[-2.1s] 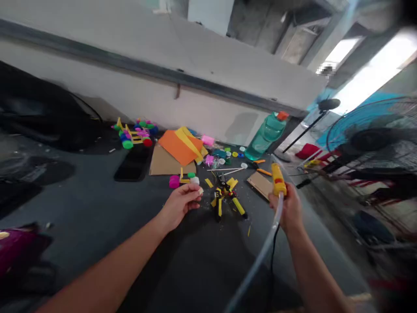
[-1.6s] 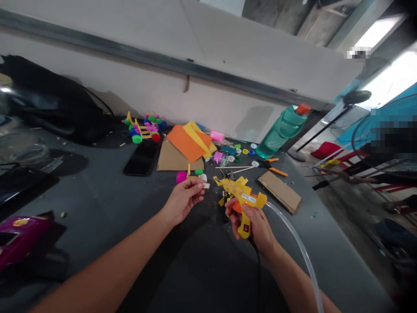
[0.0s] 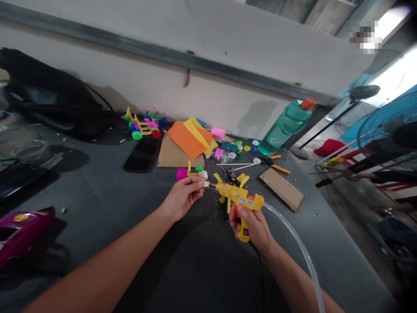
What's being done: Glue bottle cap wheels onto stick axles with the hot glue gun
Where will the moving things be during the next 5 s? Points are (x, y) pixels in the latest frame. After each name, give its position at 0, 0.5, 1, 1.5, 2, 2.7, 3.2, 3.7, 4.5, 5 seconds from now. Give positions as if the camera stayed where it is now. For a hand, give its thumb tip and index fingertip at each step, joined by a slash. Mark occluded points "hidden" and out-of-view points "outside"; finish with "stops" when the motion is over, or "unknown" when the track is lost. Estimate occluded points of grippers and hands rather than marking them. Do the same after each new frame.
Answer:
yellow hot glue gun: (241, 198) (240, 199) (242, 198) (241, 198) (242, 197) (240, 199) (238, 200) (262, 198) (294, 195) (295, 200)
small wooden stick piece: (206, 184) (205, 183) (206, 185) (207, 185) (206, 185) (205, 182) (204, 181) (193, 249) (200, 179) (200, 185)
left hand: (204, 184)/(202, 181) (203, 182)/(201, 180) (205, 184)/(203, 182) (205, 185)/(204, 182) (205, 184)/(203, 181) (203, 182)/(201, 180) (202, 182)/(200, 179) (203, 236)/(203, 236) (198, 181)/(199, 177) (202, 185)/(202, 181)

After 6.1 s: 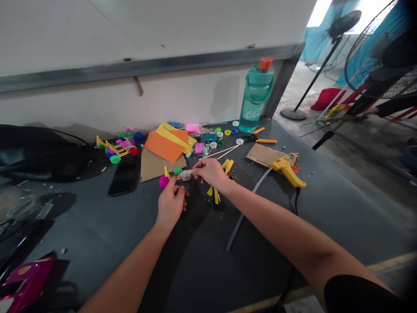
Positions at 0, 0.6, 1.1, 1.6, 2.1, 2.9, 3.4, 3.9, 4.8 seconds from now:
left hand: (185, 187)/(179, 173) (187, 188)/(185, 176) stops

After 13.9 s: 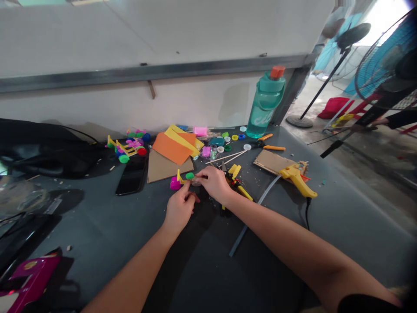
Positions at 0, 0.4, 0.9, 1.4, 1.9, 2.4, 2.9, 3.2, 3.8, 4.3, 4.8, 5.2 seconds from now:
left hand: (193, 196)/(193, 179) (193, 196)/(193, 179) (192, 195)/(190, 179) (194, 201)/(199, 203) (205, 217)/(199, 229) (200, 220)/(199, 219) (190, 193)/(190, 200) (193, 201)/(193, 208) (186, 190)/(184, 206) (197, 280)/(201, 241) unknown
right hand: (198, 178)/(195, 178) (196, 179)/(194, 178) (195, 182)/(193, 173) (207, 168)/(202, 168) (183, 204)/(190, 214) (177, 229)/(177, 210) (212, 154)/(196, 164) (194, 173)/(185, 176) (234, 189)/(246, 208) (190, 302)/(184, 241) outside/(156, 245) (220, 176)/(186, 185)

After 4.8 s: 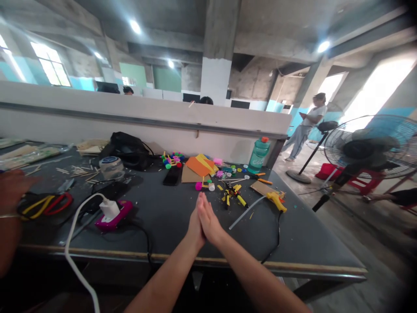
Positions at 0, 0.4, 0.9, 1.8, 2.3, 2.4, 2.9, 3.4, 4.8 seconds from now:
right hand: (199, 206)/(200, 194) (232, 173)/(215, 175) (224, 181)/(214, 180) (220, 183)/(212, 180) (226, 180)/(214, 178) (226, 180)/(214, 178) (225, 179)/(216, 177) (218, 164)/(214, 164) (213, 176)/(212, 178)

